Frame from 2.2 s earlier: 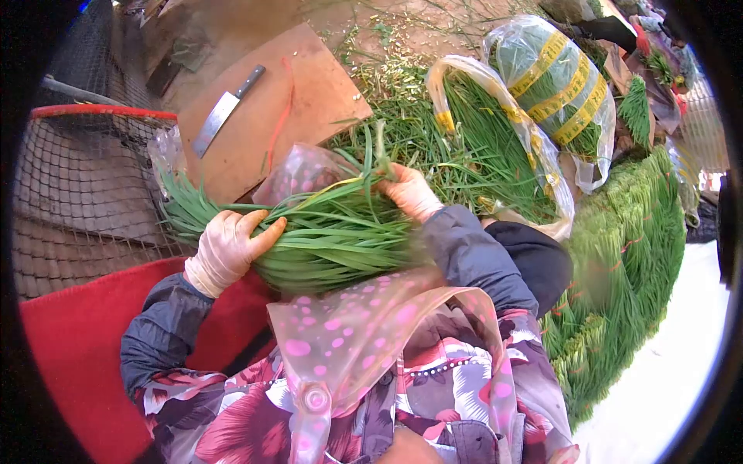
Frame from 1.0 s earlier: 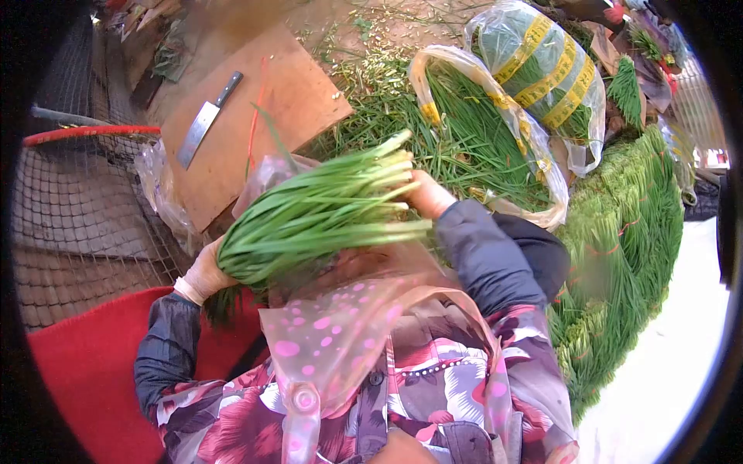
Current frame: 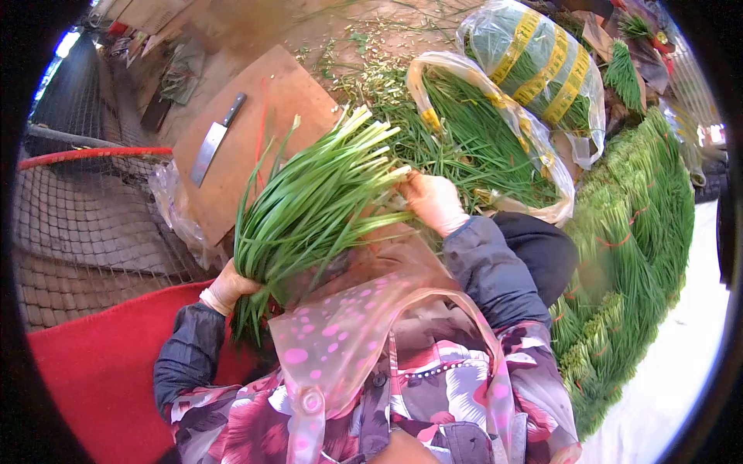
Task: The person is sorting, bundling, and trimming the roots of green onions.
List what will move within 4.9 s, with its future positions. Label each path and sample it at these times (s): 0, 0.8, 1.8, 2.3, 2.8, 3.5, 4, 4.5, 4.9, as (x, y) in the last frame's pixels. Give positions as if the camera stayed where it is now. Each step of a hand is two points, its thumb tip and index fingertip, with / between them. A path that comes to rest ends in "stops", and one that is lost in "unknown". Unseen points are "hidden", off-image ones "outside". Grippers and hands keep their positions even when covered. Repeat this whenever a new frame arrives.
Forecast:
bunch of green onions: (308, 203) (311, 200) (306, 210) (305, 215) (306, 265) (308, 256) (316, 255) (312, 244) (294, 256)
left hand: (268, 283)/(272, 248) (278, 286)/(283, 247) (276, 288)/(280, 253) (270, 288)/(268, 254) (256, 295)/(261, 264) (249, 284)/(256, 251) (256, 282)/(258, 251) (253, 281)/(256, 254) (220, 259)/(230, 231)
right hand: (408, 178)/(410, 174) (374, 195)/(368, 184) (374, 186)/(368, 179) (465, 185)/(473, 179) (366, 215)/(356, 155) (400, 142)/(392, 143) (472, 195)/(467, 178) (403, 196)/(402, 191) (490, 242)/(492, 232)

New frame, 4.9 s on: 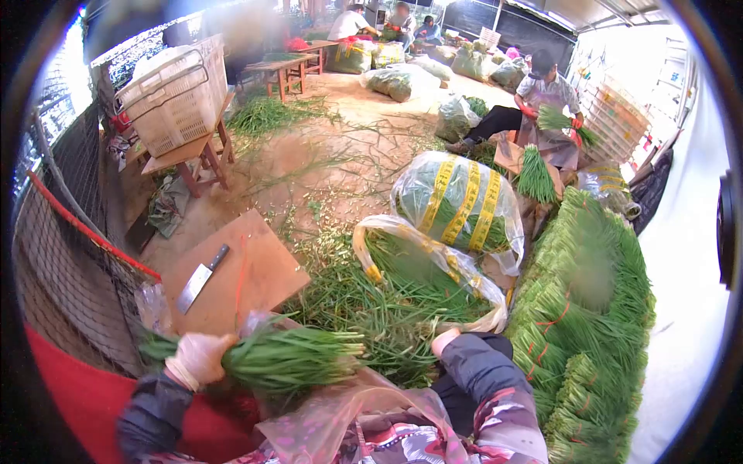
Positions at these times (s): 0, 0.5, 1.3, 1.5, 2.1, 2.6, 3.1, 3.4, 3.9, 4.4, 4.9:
bunch of green onions: (276, 357) (306, 247) (359, 278) (350, 282) (283, 320) (274, 346) (276, 346) (272, 352) (279, 345) (286, 341) (291, 339)
left hand: (223, 352)/(232, 334) (322, 252)/(333, 231) (365, 345)/(338, 299) (350, 341)/(345, 311) (272, 366)/(275, 336) (256, 380)/(261, 353) (253, 383)/(258, 358) (254, 386)/(259, 358) (256, 384)/(260, 357) (257, 386)/(260, 353) (267, 383)/(263, 354)
right hand: (430, 356)/(432, 350) (400, 277)/(341, 256) (364, 298)/(344, 286) (353, 306)/(342, 293) (302, 293)/(300, 279) (320, 303)/(316, 299) (358, 319)/(353, 305) (276, 320)/(269, 312) (352, 319)/(346, 297) (397, 254)/(390, 258) (327, 299)/(333, 296)

